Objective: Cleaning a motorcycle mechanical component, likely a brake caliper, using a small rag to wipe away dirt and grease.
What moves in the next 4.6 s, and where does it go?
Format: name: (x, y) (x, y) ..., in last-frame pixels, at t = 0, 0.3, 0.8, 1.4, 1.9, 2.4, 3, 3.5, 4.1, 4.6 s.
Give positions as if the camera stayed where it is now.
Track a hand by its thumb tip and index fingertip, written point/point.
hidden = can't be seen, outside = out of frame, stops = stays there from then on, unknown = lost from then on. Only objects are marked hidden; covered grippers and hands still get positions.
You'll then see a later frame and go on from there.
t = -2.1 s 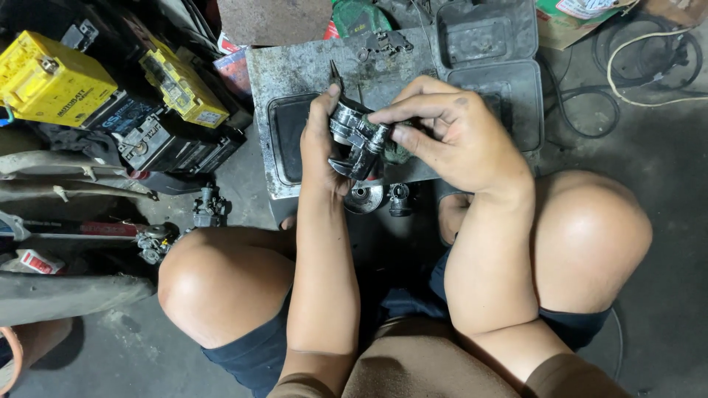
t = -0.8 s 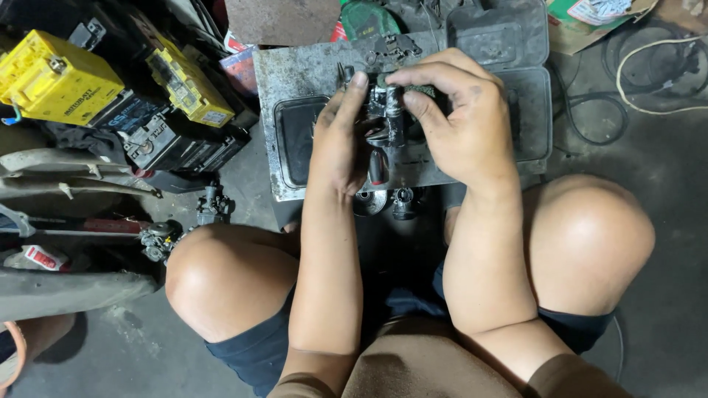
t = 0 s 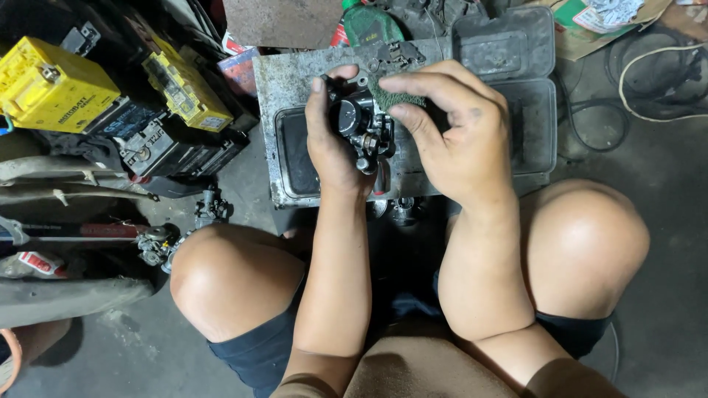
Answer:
black metal brake caliper: (363, 125) (358, 114) (349, 110) (332, 110) (336, 109) (357, 104) (363, 126) (354, 133) (358, 134) (351, 138)
small dark green rag: (396, 99) (383, 99) (376, 92) (366, 100) (370, 102) (375, 137) (388, 98) (446, 97) (439, 110) (408, 133)
left hand: (314, 88)/(353, 71) (306, 88)/(343, 76) (296, 95)/(323, 75) (276, 104)/(305, 85) (276, 104)/(309, 74) (303, 100)/(351, 79) (298, 101)/(354, 79) (269, 94)/(341, 74) (282, 86)/(352, 70) (291, 94)/(349, 82)
right hand: (387, 109)/(386, 84) (392, 115)/(373, 85) (404, 123)/(361, 100) (385, 127)/(349, 100) (386, 114)/(358, 97) (379, 147)/(353, 123) (386, 111)/(378, 76) (454, 88)/(445, 43) (442, 102)/(425, 73) (399, 150)/(385, 128)

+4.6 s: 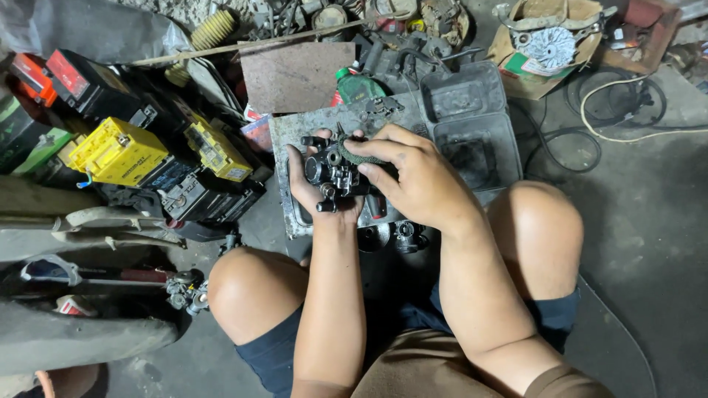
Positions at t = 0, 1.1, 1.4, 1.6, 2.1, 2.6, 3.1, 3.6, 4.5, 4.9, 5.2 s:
black metal brake caliper: (333, 171) (327, 183) (335, 183) (337, 181) (327, 182) (316, 179) (344, 155) stops
small dark green rag: (365, 158) (356, 172) (371, 189) (377, 184) (367, 172) (355, 159) (381, 152) (372, 150) (373, 163) (374, 163) (375, 173)
left hand: (284, 142)/(328, 130) (274, 152)/(324, 138) (287, 146)/(338, 140) (287, 146)/(338, 139) (272, 156)/(326, 135) (262, 158)/(302, 139) (308, 127)/(333, 145) (322, 126)/(335, 138) (331, 128)/(335, 139) stops
right hand: (360, 171)/(349, 156) (352, 166)/(345, 165) (365, 164)/(357, 167) (369, 159)/(364, 157) (364, 140)/(357, 134) (334, 175)/(338, 146) (362, 141)/(375, 124) (365, 140)/(356, 125) (359, 152)/(356, 132) (356, 154)/(356, 146) (362, 151)/(363, 144)

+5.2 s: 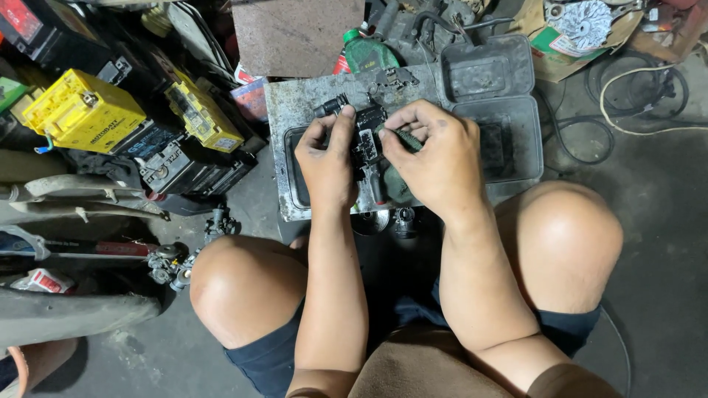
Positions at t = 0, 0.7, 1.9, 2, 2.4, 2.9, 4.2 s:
black metal brake caliper: (363, 138) (361, 133) (345, 124) (343, 124) (342, 127) (344, 122) (345, 128)
small dark green rag: (400, 164) (399, 172) (374, 156) (375, 155) (382, 145) (380, 148) (394, 154)
left hand: (352, 112)/(349, 123) (351, 115)/(336, 121) (332, 107)/(328, 122) (329, 106)/(324, 121) (314, 106)/(318, 122) (342, 109)/(326, 119) (360, 122)/(328, 128)
right hand: (387, 137)/(390, 129) (389, 155)/(390, 142) (355, 151)/(360, 146) (357, 149)/(363, 143) (384, 120)/(383, 114) (373, 138)/(373, 131) (386, 142)/(381, 139)

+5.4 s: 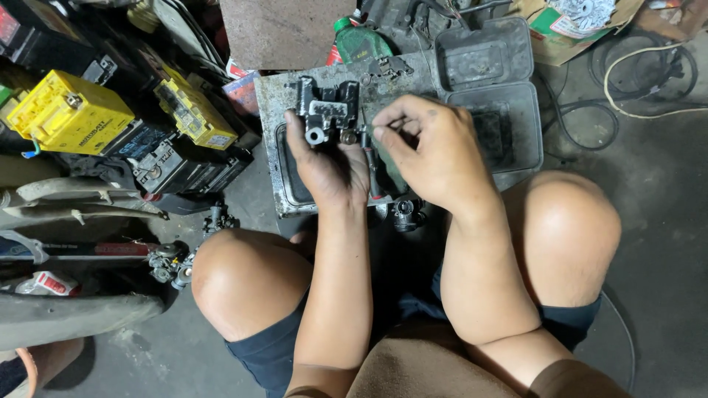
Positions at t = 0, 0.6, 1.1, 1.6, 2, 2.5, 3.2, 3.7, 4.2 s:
black metal brake caliper: (329, 112) (330, 129) (329, 136) (329, 128) (322, 127) (326, 126) (340, 138) (349, 158) (337, 159)
small dark green rag: (387, 155) (386, 162) (382, 148) (380, 159) (372, 140) (372, 148) (388, 154) (389, 160) (380, 142)
left hand: (278, 101)/(302, 99) (277, 114)/(307, 107) (276, 113)/(326, 93) (290, 105)/(312, 101) (291, 118)/(300, 113) (294, 127)/(288, 111) (282, 137)/(317, 95) (280, 134)/(341, 96) (267, 135)/(326, 96)
right hand: (381, 136)/(375, 126) (378, 135)/(371, 129) (360, 126)/(358, 121) (362, 136)/(366, 131) (363, 147)/(360, 125) (365, 144)/(362, 128) (379, 130)/(373, 120) (382, 153)/(371, 135) (368, 151)/(363, 130)

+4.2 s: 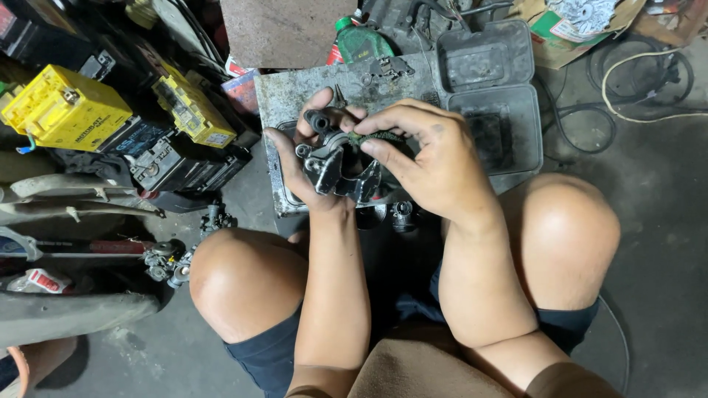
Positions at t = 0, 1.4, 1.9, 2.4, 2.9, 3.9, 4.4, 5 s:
black metal brake caliper: (337, 158) (358, 167) (355, 171) (355, 170) (329, 156) (325, 157) (307, 159) (327, 155)
small dark green rag: (383, 142) (385, 145) (378, 158) (387, 154) (382, 172) (378, 184) (397, 148) (403, 187)
left hand: (267, 133)/(328, 94) (308, 110)/(358, 93) (309, 110)/(353, 96) (311, 108)/(347, 97) (284, 116)/(318, 100) (270, 124)/(293, 111) (266, 122)/(290, 109) (263, 130)/(287, 116)
right hand: (369, 151)/(365, 129) (384, 157)/(374, 128) (379, 161)/(365, 146) (363, 186)/(361, 139) (371, 163)/(371, 145) (349, 189)/(365, 163) (390, 126)/(393, 116) (366, 135)/(373, 163)

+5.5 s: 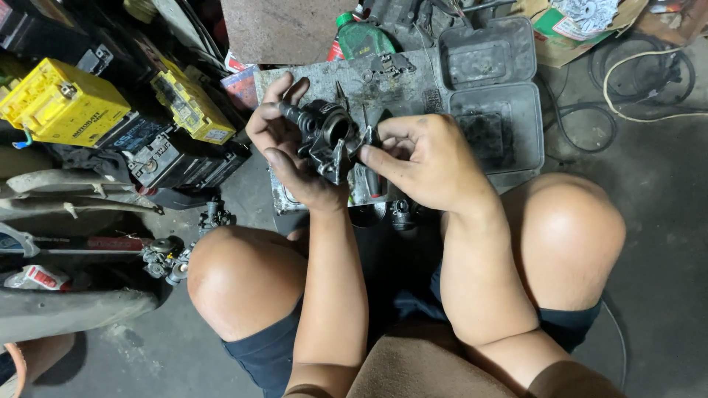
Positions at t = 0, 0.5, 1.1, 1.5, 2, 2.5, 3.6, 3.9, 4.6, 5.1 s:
black metal brake caliper: (326, 138) (349, 136) (369, 139) (377, 131) (337, 119) (331, 117) (356, 113) (358, 115) (353, 118) (351, 117)
small dark green rag: (396, 186) (396, 186) (396, 186) (396, 186) (396, 186) (385, 156) hidden (444, 78) (420, 81) (427, 83)
left hand: (267, 155)/(284, 111) (272, 144)/(322, 64) (325, 136)/(371, 79) (341, 128)/(357, 93) (284, 114)/(311, 117) (282, 119)/(310, 110) (338, 115)/(329, 90) (349, 117)/(332, 91) (339, 125)/(329, 95) (339, 122)/(327, 94)
right hand: (361, 154)/(381, 161) (385, 134)/(376, 96) (388, 122)/(393, 86) (391, 115)/(399, 80) (406, 134)/(409, 117) (397, 141)/(400, 134) (389, 124)/(400, 90) (405, 129)/(393, 114) (380, 118)/(394, 93) (382, 122)/(371, 107)

